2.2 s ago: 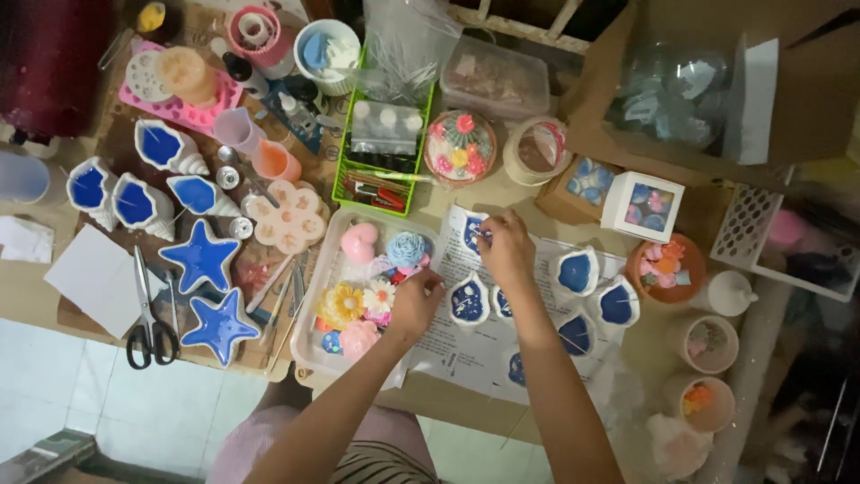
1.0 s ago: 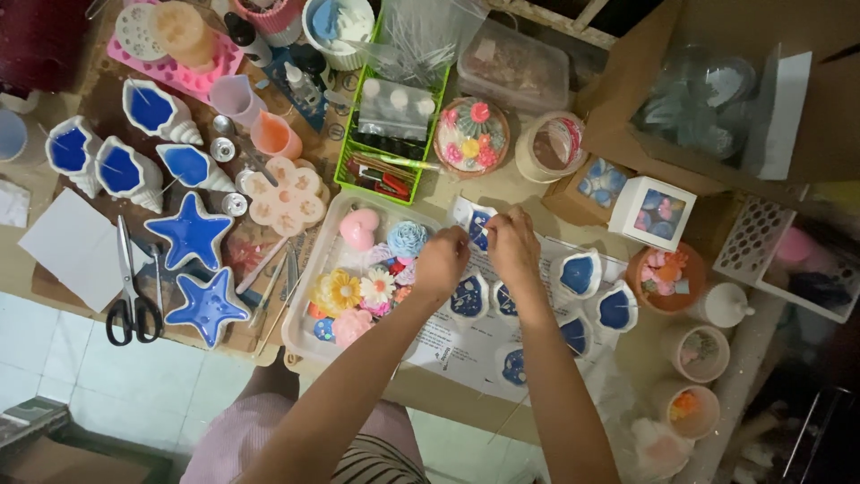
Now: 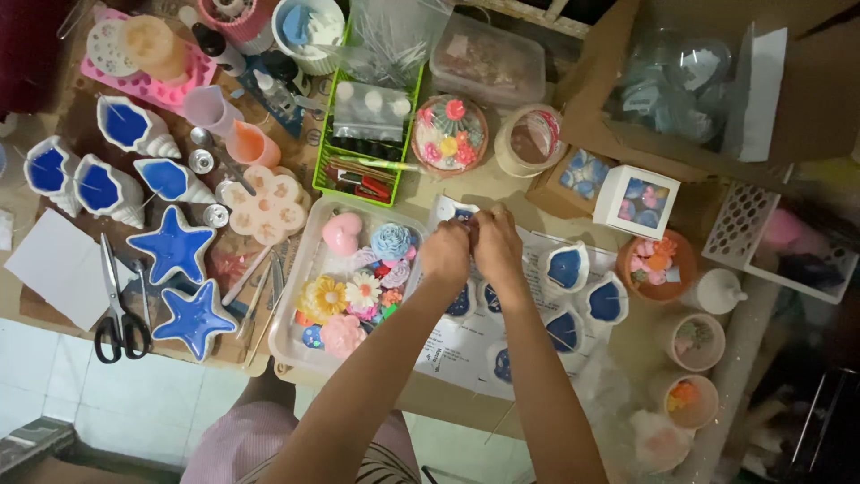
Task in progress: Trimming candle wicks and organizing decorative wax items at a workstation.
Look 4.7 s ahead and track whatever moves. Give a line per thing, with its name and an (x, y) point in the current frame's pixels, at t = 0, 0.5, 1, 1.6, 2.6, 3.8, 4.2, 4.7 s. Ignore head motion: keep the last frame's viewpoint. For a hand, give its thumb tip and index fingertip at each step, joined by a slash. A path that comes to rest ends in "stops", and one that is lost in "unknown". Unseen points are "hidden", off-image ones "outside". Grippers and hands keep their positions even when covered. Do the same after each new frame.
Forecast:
blue shell candle with small decorations: (462, 216) (467, 231) (468, 231) (467, 230) (473, 230) (441, 238) (449, 226) (437, 239)
thin wick-centering stick: hidden (500, 250) (497, 249) (499, 253) (497, 253) (347, 350) (252, 272) (254, 260)
left hand: (457, 234)/(454, 233) (445, 243)/(440, 238) (451, 241)/(448, 240) (451, 239)/(448, 240) (468, 238)/(469, 225) (321, 327)/(326, 314) (257, 297)/(253, 289) (167, 371)/(161, 368)
right hand: (473, 228)/(474, 222) (500, 252)/(504, 244) (506, 253)/(507, 252) (510, 262)/(508, 257) (511, 261)/(506, 251) (365, 342)/(358, 327) (447, 251)/(475, 207) (436, 263)/(454, 217)

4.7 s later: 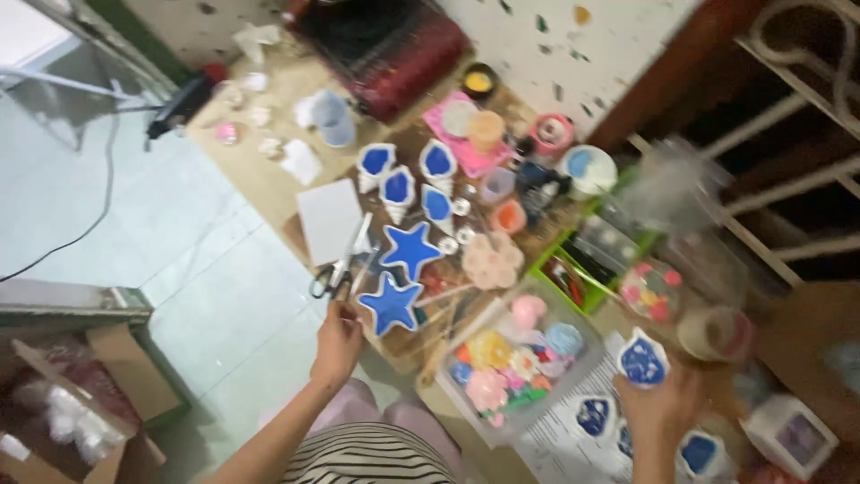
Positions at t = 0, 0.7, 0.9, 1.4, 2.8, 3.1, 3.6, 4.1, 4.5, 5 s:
blue shell candle with small decorations: (644, 362) (321, 189) (315, 179) (316, 173) (304, 162) stops
black-handled scissors: (344, 263) (344, 233) (343, 223) (347, 249) (285, 232) (290, 237) (296, 243) (302, 249) (297, 260) (349, 249)
left hand: (357, 318)/(351, 312) (279, 212)/(283, 211) (282, 181)/(287, 176) (305, 189)/(311, 183) (306, 188)/(314, 179) (312, 187)/(317, 183) (313, 190)/(315, 185) (315, 192)/(316, 187) (305, 180)/(309, 173) (283, 198)/(285, 200)
right hand: (616, 377)/(664, 354) (311, 207)/(340, 189) (316, 236)/(334, 233) (326, 260)/(340, 269) (285, 242)/(264, 254) (284, 246)/(267, 260) (285, 251)/(276, 268) (290, 260)/(284, 271) (288, 266)/(288, 268) (329, 268)/(353, 271)

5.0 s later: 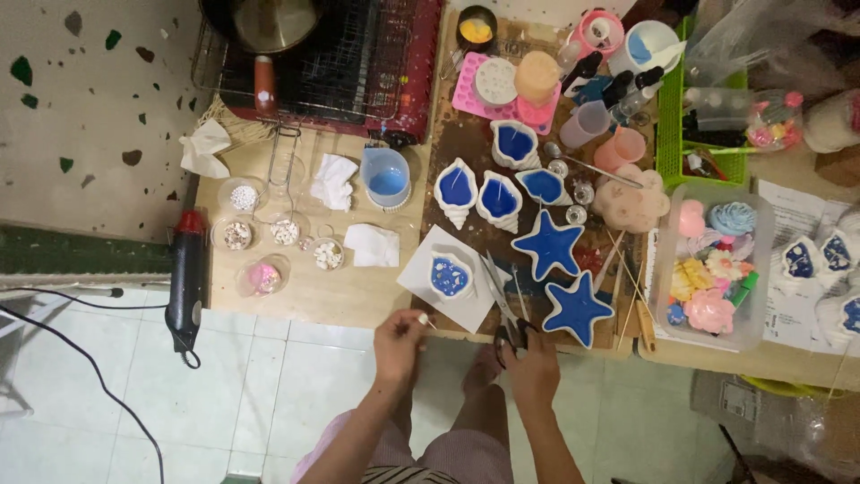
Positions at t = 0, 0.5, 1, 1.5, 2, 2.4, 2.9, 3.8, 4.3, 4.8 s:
blue shell candle with small decorations: (450, 276) (450, 276) (450, 276) (446, 274) (473, 272) (601, 412) outside outside outside outside
left hand: (424, 319)/(426, 318) (462, 327)/(462, 324) (392, 298)/(397, 295) (461, 315)/(420, 269) (481, 292)/(431, 233) (570, 396)/(521, 254) outside/(659, 377) outside outside outside
right hand: (505, 342)/(529, 327) (473, 335)/(470, 331) (612, 59)/(615, 53) (633, 88)/(635, 69) (538, 304)/(540, 275) (592, 362)/(587, 299) outside outside outside outside

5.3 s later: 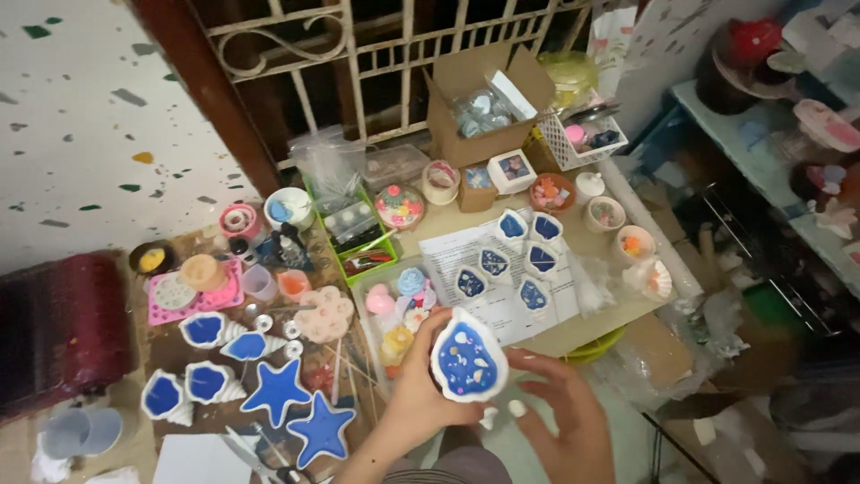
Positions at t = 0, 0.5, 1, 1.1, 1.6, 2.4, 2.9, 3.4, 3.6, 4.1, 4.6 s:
blue shell candle with small decorations: (468, 360) (563, 326) (469, 209) (456, 217) (463, 230) (469, 227) (469, 227) (455, 230) stops
blue shell candle with small decorations: (470, 284) (470, 284) (470, 284) (470, 284) (470, 284) (441, 261) (433, 245) (432, 246) (432, 246) (433, 248) (446, 274)
left hand: (482, 418)/(459, 316) (568, 383)/(527, 295) (468, 354)/(443, 334) (441, 394)/(414, 383) (411, 483)/(409, 482) outside/(420, 481) outside (411, 470)/(411, 465) (414, 474)/(411, 466) (422, 460)/(422, 455) (437, 379)/(439, 375)
right hand: (518, 410)/(529, 363) (552, 356)/(576, 303) (466, 229)/(473, 188) (455, 236)/(457, 201) (463, 247)/(469, 219) (440, 282)/(435, 236) (440, 264)/(430, 229) (457, 251)/(457, 210) (454, 248)/(454, 210) (441, 268)/(430, 228) (450, 295)/(445, 258)

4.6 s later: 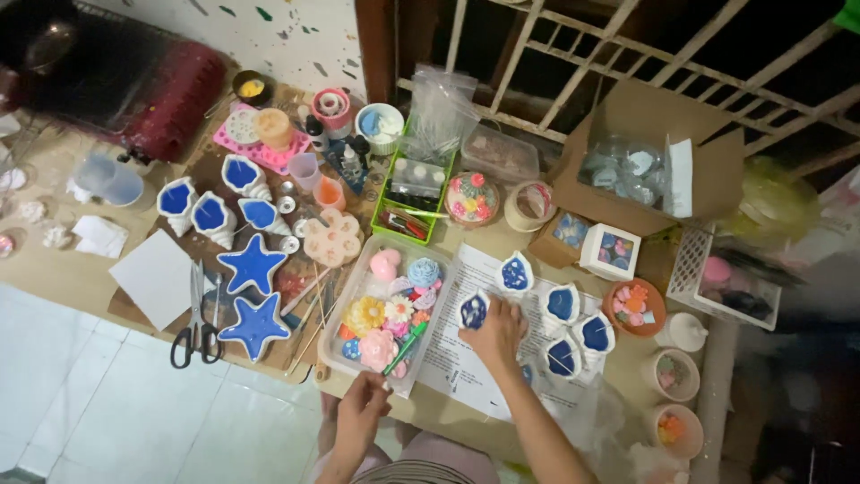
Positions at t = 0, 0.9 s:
blue shell candle with small decorations: (474, 312) (465, 329)
left hand: (381, 388)/(387, 386) (206, 318)/(177, 325)
right hand: (461, 332)/(488, 297) (396, 400)/(418, 374)

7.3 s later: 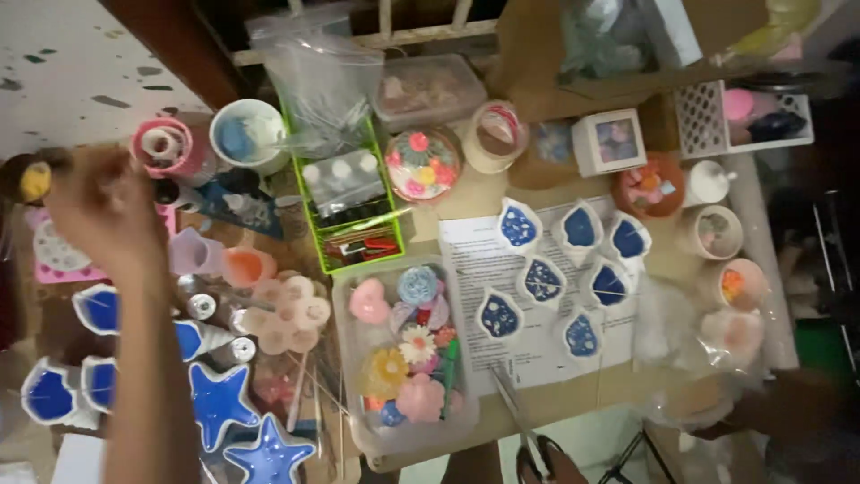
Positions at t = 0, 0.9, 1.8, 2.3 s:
left hand: (152, 186)/(143, 177) (463, 389)/(464, 370) (416, 432)/(422, 414) (409, 435)/(415, 417)

